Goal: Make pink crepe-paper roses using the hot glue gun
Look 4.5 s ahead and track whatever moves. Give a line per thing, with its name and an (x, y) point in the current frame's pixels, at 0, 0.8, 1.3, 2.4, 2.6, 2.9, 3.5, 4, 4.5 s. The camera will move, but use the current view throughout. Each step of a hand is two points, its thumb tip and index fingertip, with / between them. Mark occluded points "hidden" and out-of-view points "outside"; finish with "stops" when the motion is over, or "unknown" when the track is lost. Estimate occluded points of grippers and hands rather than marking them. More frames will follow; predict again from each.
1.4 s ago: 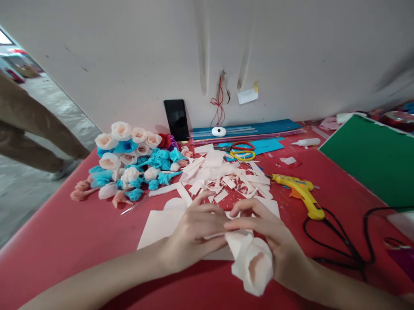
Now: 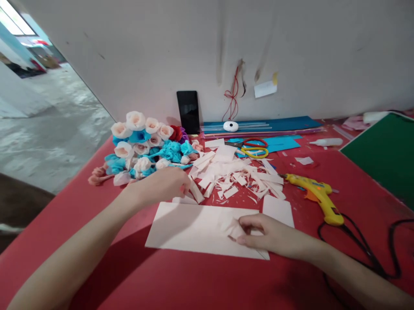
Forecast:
pink crepe-paper rose on wire stem: (234, 231) (271, 253) (284, 257) (255, 259) (253, 255) (253, 254) (248, 245) (233, 204) (241, 209)
pink crepe-paper petal: (203, 203) (231, 221) (249, 217) (246, 217) (262, 223) (258, 221) (252, 217) (265, 207) (271, 217)
right hand: (237, 240)/(245, 242) (256, 249)/(250, 240) (276, 239)/(269, 235) (259, 265)/(240, 252) (264, 261)/(240, 243) (262, 250)/(251, 241) (254, 242)/(255, 240) (254, 228)/(258, 198) (255, 223)/(255, 227)

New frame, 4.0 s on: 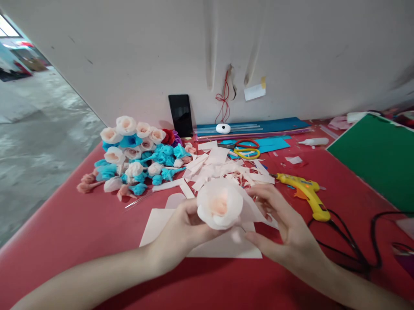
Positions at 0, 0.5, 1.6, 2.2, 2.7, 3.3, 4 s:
pink crepe-paper rose on wire stem: (221, 206) (230, 210) (226, 218) (224, 218) (217, 215) (217, 222) (217, 218)
pink crepe-paper petal: (249, 207) (255, 216) (252, 222) (253, 222) (247, 218) (247, 220) (246, 216)
left hand: (230, 225)/(231, 215) (239, 233)/(241, 212) (239, 236)/(232, 189) (239, 234)/(231, 192) (230, 225)/(227, 190) (228, 233)/(226, 197) (227, 239)/(229, 197)
right hand: (243, 228)/(246, 199) (243, 223)/(244, 227) (238, 234)/(243, 233) (238, 231)/(243, 236) (239, 236)/(238, 228) (248, 236)/(242, 213) (249, 228)/(243, 221)

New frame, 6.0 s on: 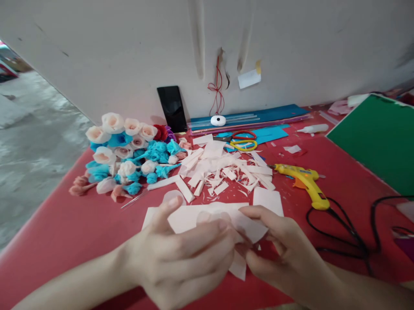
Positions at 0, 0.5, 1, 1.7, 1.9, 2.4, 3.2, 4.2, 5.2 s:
pink crepe-paper rose on wire stem: (212, 220) (219, 219) (232, 242) (233, 250) (231, 248) (210, 242) (208, 243) (214, 245) (212, 251)
pink crepe-paper petal: (246, 225) (246, 227) (248, 238) (245, 246) (244, 244) (229, 245) (232, 242) (240, 245) (240, 249)
left hand: (211, 250)/(223, 262) (212, 243)/(223, 257) (218, 251)/(222, 256) (216, 244)/(219, 254) (217, 232)/(222, 245) (215, 243)/(234, 219) (210, 243)/(224, 235) (214, 236)/(220, 258) (222, 251)/(223, 266)
right hand: (244, 246)/(234, 229) (241, 248)/(237, 227) (245, 253)/(243, 227) (256, 252)/(241, 230) (254, 250)/(239, 231) (249, 251)/(231, 239) (251, 240)/(241, 241) (248, 249)/(236, 263) (235, 254)/(230, 254)

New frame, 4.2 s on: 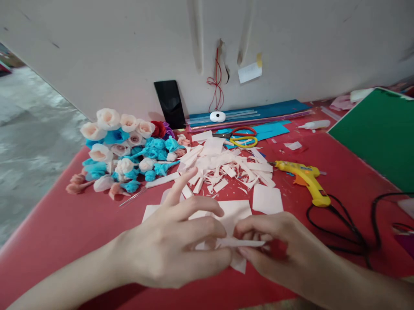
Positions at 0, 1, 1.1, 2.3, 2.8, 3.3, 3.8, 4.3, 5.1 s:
pink crepe-paper rose on wire stem: (213, 245) (211, 251) (211, 251) (216, 266) (219, 266) (221, 266) (228, 232) (223, 225) (239, 206)
pink crepe-paper petal: (240, 245) (240, 248) (240, 247) (240, 258) (242, 261) (241, 258) (243, 234) (244, 220) (246, 197)
yellow hot glue gun: (305, 177) (305, 177) (305, 177) (305, 177) (305, 177) (305, 177) (305, 177) (304, 176) (345, 181)
left hand: (213, 235)/(219, 258) (221, 251)/(222, 266) (223, 252)/(224, 267) (221, 255)/(220, 271) (217, 261)/(217, 275) (218, 261)/(214, 281) (223, 241)/(230, 246) (219, 226)/(228, 231) (217, 224)/(234, 216)
right hand: (248, 248)/(236, 262) (235, 254)/(229, 253) (237, 253)/(229, 259) (239, 263)/(225, 261) (241, 265)/(225, 263) (240, 254)/(238, 254) (236, 220)/(238, 229) (310, 183)/(312, 179) (313, 206)/(332, 196)

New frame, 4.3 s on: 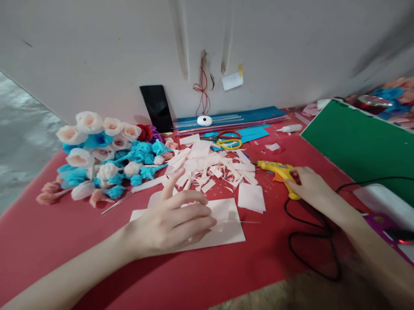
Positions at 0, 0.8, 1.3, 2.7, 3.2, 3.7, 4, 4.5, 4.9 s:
pink crepe-paper rose on wire stem: (208, 220) (220, 200) (219, 199) (219, 204) (220, 206) (219, 206) (219, 203) (221, 208) (210, 212)
pink crepe-paper petal: (226, 213) (226, 191) (227, 191) (229, 196) (231, 198) (230, 200) (229, 197) (230, 200) (227, 196)
yellow hot glue gun: (281, 173) (305, 174) (286, 191) (294, 196) (299, 195) (301, 199) (300, 193) (302, 195) (305, 192)
left hand: (205, 221)/(212, 225) (201, 217)/(217, 209) (205, 216)/(216, 208) (206, 220)/(219, 211) (206, 224)/(221, 215) (204, 225)/(222, 215) (203, 220)/(224, 205) (211, 212)/(218, 214) (214, 209)/(217, 205)
right hand: (286, 179)/(288, 176) (284, 197)/(299, 188) (275, 208)/(297, 215) (278, 210)/(302, 218) (284, 209)/(310, 220) (282, 212)/(309, 220) (286, 206)/(314, 220) (287, 207)/(317, 221) (288, 205)/(320, 220)

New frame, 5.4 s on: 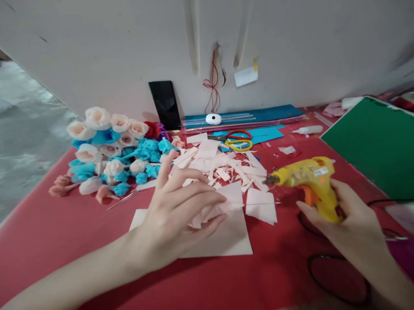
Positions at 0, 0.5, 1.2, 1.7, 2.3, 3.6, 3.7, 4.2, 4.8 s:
pink crepe-paper rose on wire stem: (210, 211) (206, 209) (202, 219) (204, 232) (214, 229) (225, 208) (216, 214) (210, 212) (210, 208)
pink crepe-paper petal: (230, 195) (230, 199) (231, 202) (236, 212) (241, 217) (257, 196) (253, 201) (250, 203) (248, 200)
yellow hot glue gun: (310, 181) (290, 178) (301, 186) stops
left hand: (222, 207)/(223, 203) (223, 212)/(223, 202) (221, 216)/(221, 209) (222, 231)/(225, 223) (217, 226)/(228, 230) (232, 234)/(224, 192) (239, 242)/(232, 213) (240, 236)/(233, 239) (238, 230)/(228, 242)
right hand: (299, 200)/(318, 187) (290, 184)/(300, 183) (257, 244)/(236, 227) (265, 256)/(245, 239) (265, 244)/(250, 240) (240, 233)/(252, 258) (236, 236)/(248, 263) (235, 235)/(231, 241) (239, 227)/(230, 251)

